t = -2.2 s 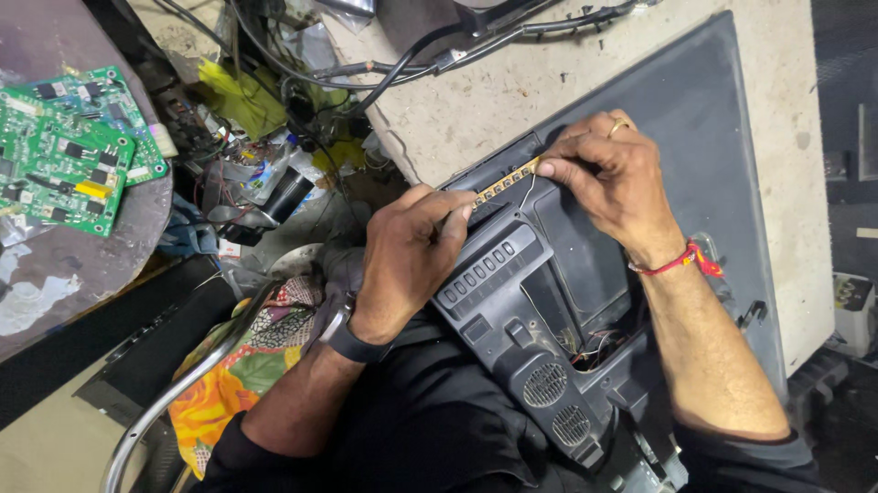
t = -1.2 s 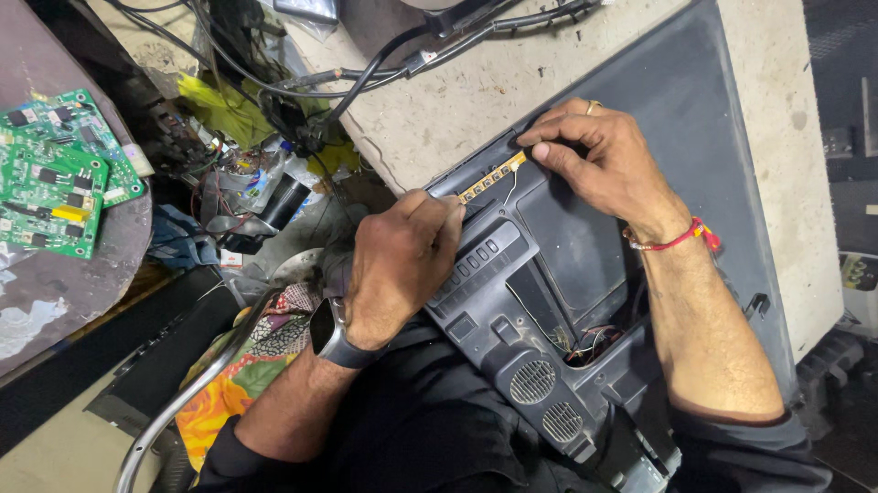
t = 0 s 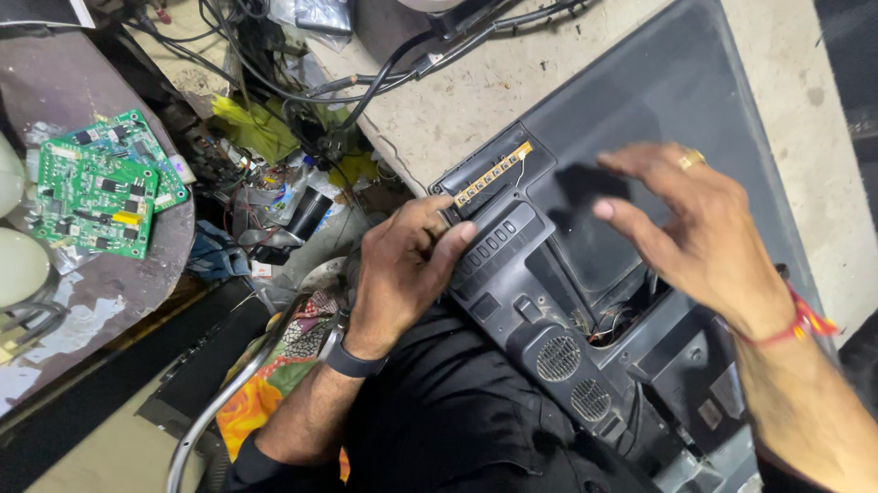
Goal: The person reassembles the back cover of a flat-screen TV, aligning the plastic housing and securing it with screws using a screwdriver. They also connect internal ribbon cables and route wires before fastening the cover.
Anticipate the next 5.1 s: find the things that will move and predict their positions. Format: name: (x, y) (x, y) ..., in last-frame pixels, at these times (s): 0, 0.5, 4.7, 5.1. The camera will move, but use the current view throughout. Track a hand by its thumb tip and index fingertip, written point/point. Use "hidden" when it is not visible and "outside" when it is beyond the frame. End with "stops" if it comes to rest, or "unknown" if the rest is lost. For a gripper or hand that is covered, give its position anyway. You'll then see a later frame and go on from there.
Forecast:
dark grey plastic TV back cover: (658, 377) (694, 385) hidden (657, 335)
left hand: (478, 231)/(453, 202) (498, 268)/(473, 217) (539, 338)/(528, 329) (518, 319)/(595, 286)
right hand: (604, 218)/(612, 170) outside unknown

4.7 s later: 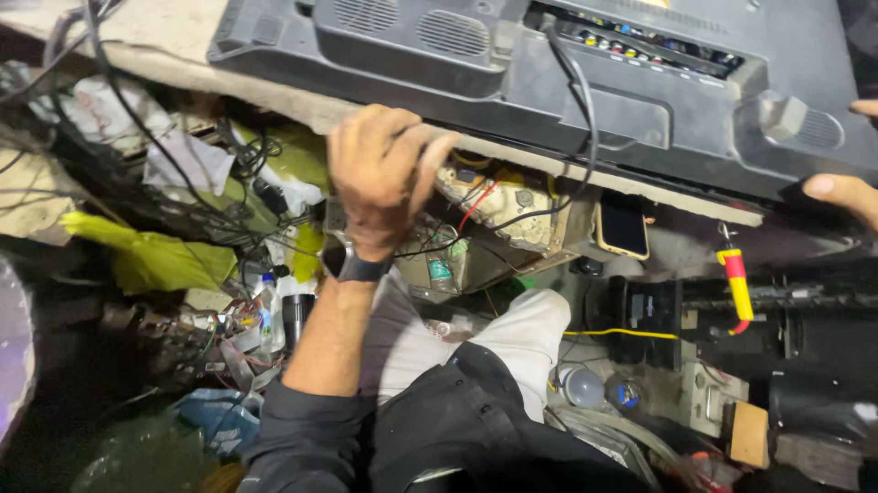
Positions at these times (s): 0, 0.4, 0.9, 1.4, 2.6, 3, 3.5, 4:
dark grey plastic TV back cover: hidden (613, 61) (620, 42) (615, 36) (639, 21) (625, 21) (634, 20) (625, 20)
black TV power cord: (587, 116) (587, 116) (587, 116) (587, 116) (596, 116) (577, 127) (570, 109) (574, 114)
left hand: (460, 129)/(431, 122) (424, 134)/outside (423, 137)/(399, 17) (411, 142)/(405, 9) (601, 23)/outside (580, 37)/(577, 34) (581, 57)/(575, 58) (571, 68)/(589, 9)

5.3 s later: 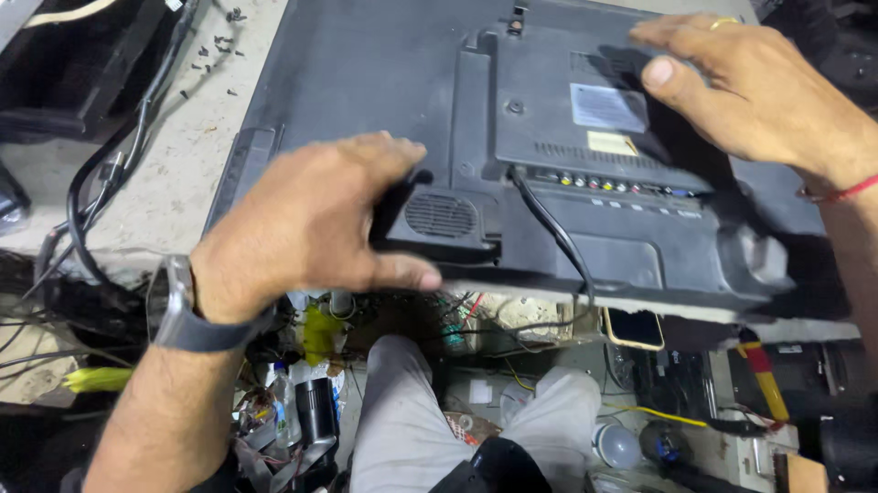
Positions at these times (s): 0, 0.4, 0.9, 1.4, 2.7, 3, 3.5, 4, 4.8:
dark grey plastic TV back cover: (597, 151) (609, 178) (595, 189) (605, 203) (610, 153) (610, 153) (611, 151) (610, 129) (587, 198)
left hand: (438, 276)/(414, 154) (444, 289)/(425, 192) (521, 106)/(480, 31) (545, 101)/(523, 39) (591, 87)/(556, 74) (594, 105)/(556, 87) (602, 104)/(555, 94) (595, 95)/(550, 82) (579, 97)/(554, 56)
right hand: (645, 78)/(643, 32) (516, 107)/(512, 33) (637, 77)/(682, 5) (666, 125)/(672, 102) (621, 122)/(629, 93) (618, 100)/(617, 61) (609, 100)/(606, 77) (604, 103)/(600, 80) (727, 119)/(731, 109)

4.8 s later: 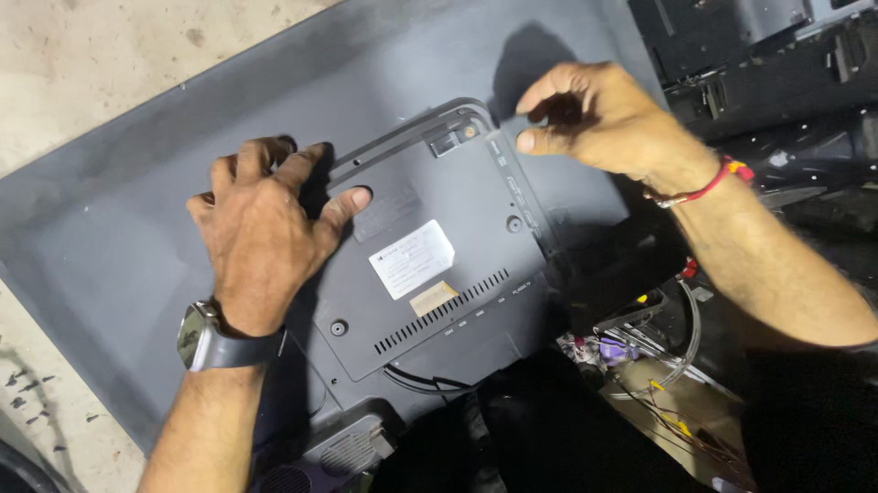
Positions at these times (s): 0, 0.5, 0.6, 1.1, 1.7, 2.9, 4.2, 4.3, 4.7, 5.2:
dark grey plastic TV back cover: (432, 288) (430, 296) (437, 295) (438, 288) (440, 296) (446, 399) stops
left hand: (370, 202)/(316, 149) (369, 210)/(371, 151) (410, 225)/(415, 166) (476, 287)/(416, 166) (489, 254)/(455, 172) outside (448, 403)/(444, 391) (448, 403)/(446, 393) (453, 398)/(451, 388) (431, 411)/(433, 403)
right hand: (509, 143)/(512, 104) (460, 183)/(502, 123) (460, 183)/(507, 129) (510, 184)/(514, 176) (460, 133)/(474, 128) (668, 339)/(659, 292) (454, 356)/(446, 345) (453, 343)/(446, 337) unknown

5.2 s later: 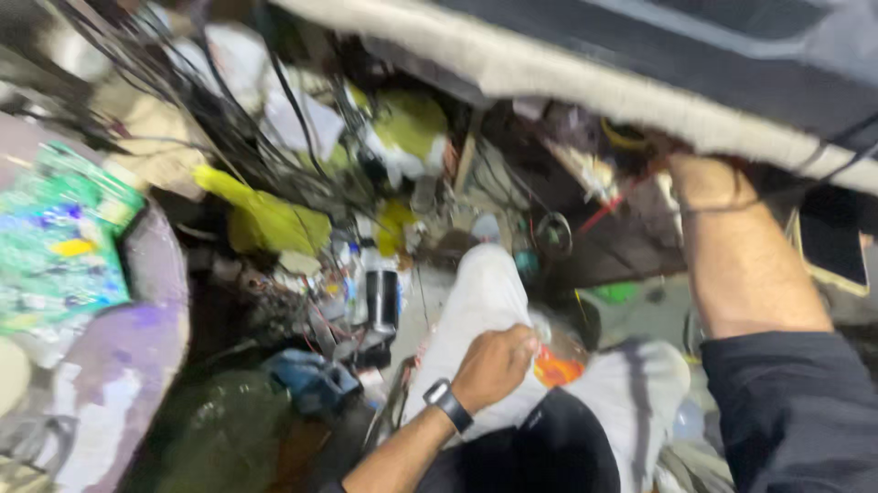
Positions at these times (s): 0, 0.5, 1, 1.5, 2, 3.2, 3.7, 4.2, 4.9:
red-handled screwdriver: hidden hidden (755, 290) (778, 447) hidden outside outside outside outside
small black screw: hidden hidden hidden hidden hidden hidden hidden (628, 325) (680, 301)
left hand: (550, 326)/(553, 325) (541, 292)/(541, 297) (564, 307)/(567, 318) (703, 319)/(705, 312) (672, 1)/(660, 5) outside (560, 283)/(564, 289) (606, 319)/(622, 314) (677, 309)/(685, 286)
right hand: outside/(670, 1) outside (801, 325)/(790, 317) outside outside outside (832, 363)/outside (802, 381)/outside (827, 355)/(867, 349)

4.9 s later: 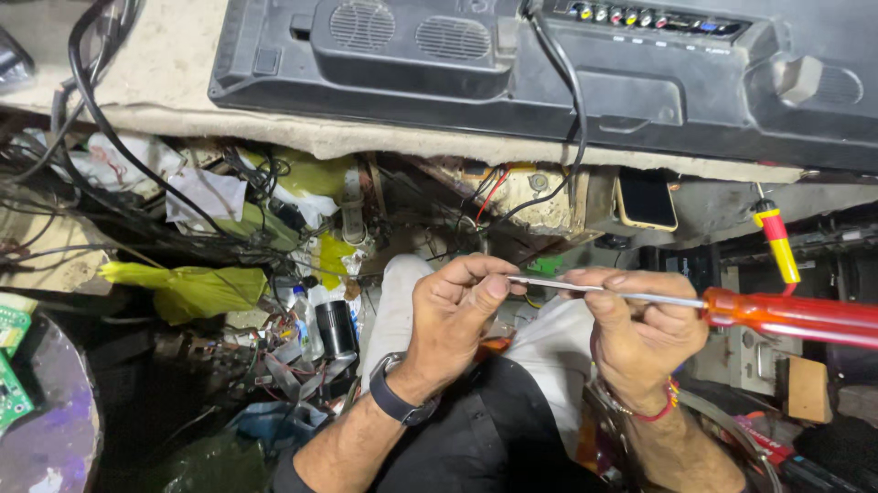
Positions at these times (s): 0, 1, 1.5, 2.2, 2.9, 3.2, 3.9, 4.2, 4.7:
red-handled screwdriver: (707, 305) outside outside outside outside outside outside outside outside
small black screw: (505, 278) (525, 5) (497, 2) (488, 15) (487, 2) outside outside (492, 31) outside
left hand: (503, 285)/(514, 265) (446, 81)/(434, 51) (442, 150)/(444, 90) (452, 150)/(454, 84) (441, 140)/(454, 86) (434, 143)/(444, 92) (461, 110)/(464, 60) (467, 108)/(457, 84) (492, 21)/(496, 4)
right hand: (598, 293)/(620, 281) outside outside (535, 9)/(528, 8) outside outside outside (551, 8)/outside outside

